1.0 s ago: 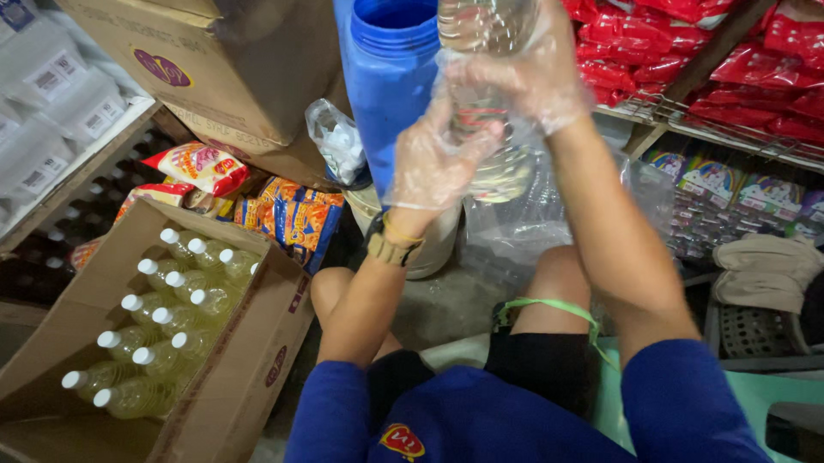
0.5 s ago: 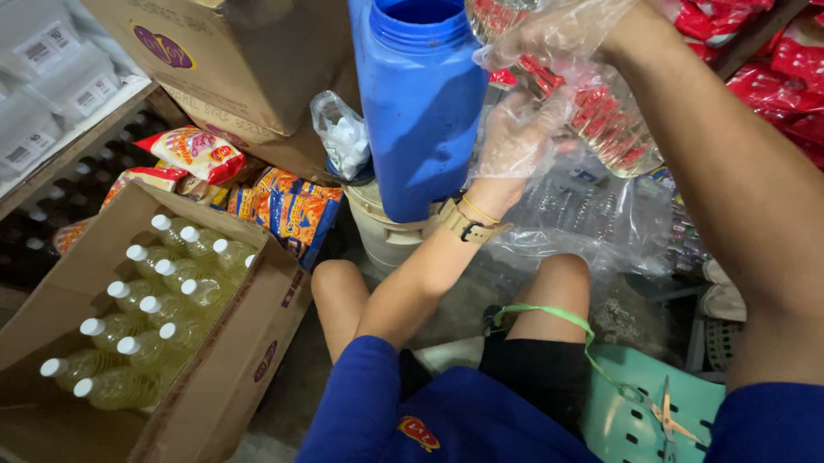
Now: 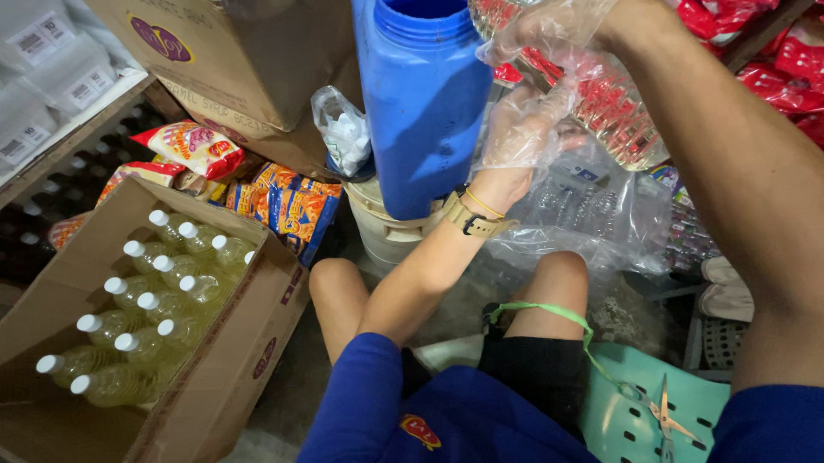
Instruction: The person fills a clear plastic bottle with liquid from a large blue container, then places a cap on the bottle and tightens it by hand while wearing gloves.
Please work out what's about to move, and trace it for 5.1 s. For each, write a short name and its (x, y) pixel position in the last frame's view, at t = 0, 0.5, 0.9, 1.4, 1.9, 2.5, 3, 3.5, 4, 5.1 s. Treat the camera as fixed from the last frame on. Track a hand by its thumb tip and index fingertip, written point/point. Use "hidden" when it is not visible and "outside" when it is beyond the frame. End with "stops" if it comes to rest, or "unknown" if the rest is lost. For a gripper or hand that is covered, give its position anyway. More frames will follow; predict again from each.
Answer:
clear plastic bottle of yellow liquid: (579, 84) (546, 86) (584, 121) (583, 236) (576, 235) (600, 222) (590, 219) (589, 219) (593, 222) (595, 225)
white bottle cap: hidden hidden hidden hidden hidden hidden (291, 79) (585, 153) (629, 178) (624, 191)
left hand: (565, 88)/(571, 83) (551, 78)/(522, 35) (363, 168)/(351, 149) (334, 110)/(327, 110) (330, 114)/(322, 115) (317, 115)/(315, 113) (283, 93)/(286, 82) (585, 162)/(598, 141) (623, 191)/(630, 171) (615, 201)/(652, 195)
right hand: (493, 61)/(523, 61) (481, 58)/(496, 23) (547, 141)/(596, 76) (559, 243)/(616, 205) (549, 248)/(603, 207) (570, 228)/(625, 194) (558, 231)/(610, 195) (559, 233)/(608, 195) (558, 234)/(610, 196) (564, 232)/(620, 189)

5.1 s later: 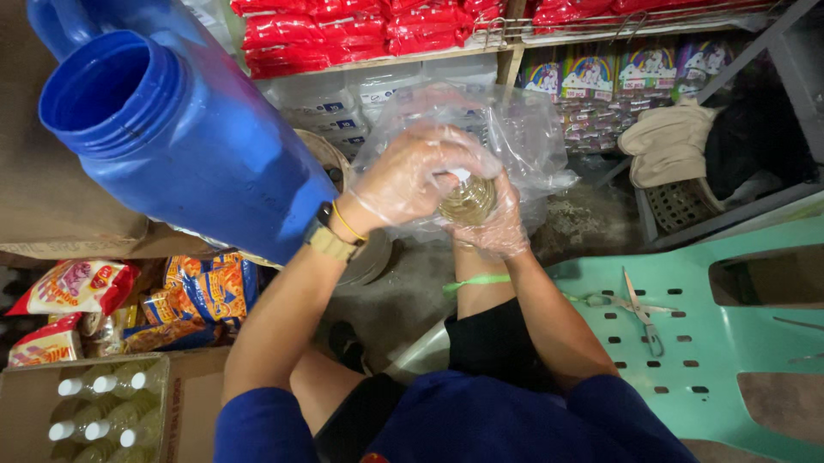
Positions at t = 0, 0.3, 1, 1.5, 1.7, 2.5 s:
white bottle cap: (458, 172) (453, 140) (462, 154) (468, 164) (470, 168) hidden
left hand: (457, 185)/(484, 165) (466, 165)/(469, 137) (466, 185)/(502, 171) (486, 165)/(474, 152) (483, 170)/(483, 160) (480, 151)/(467, 142)

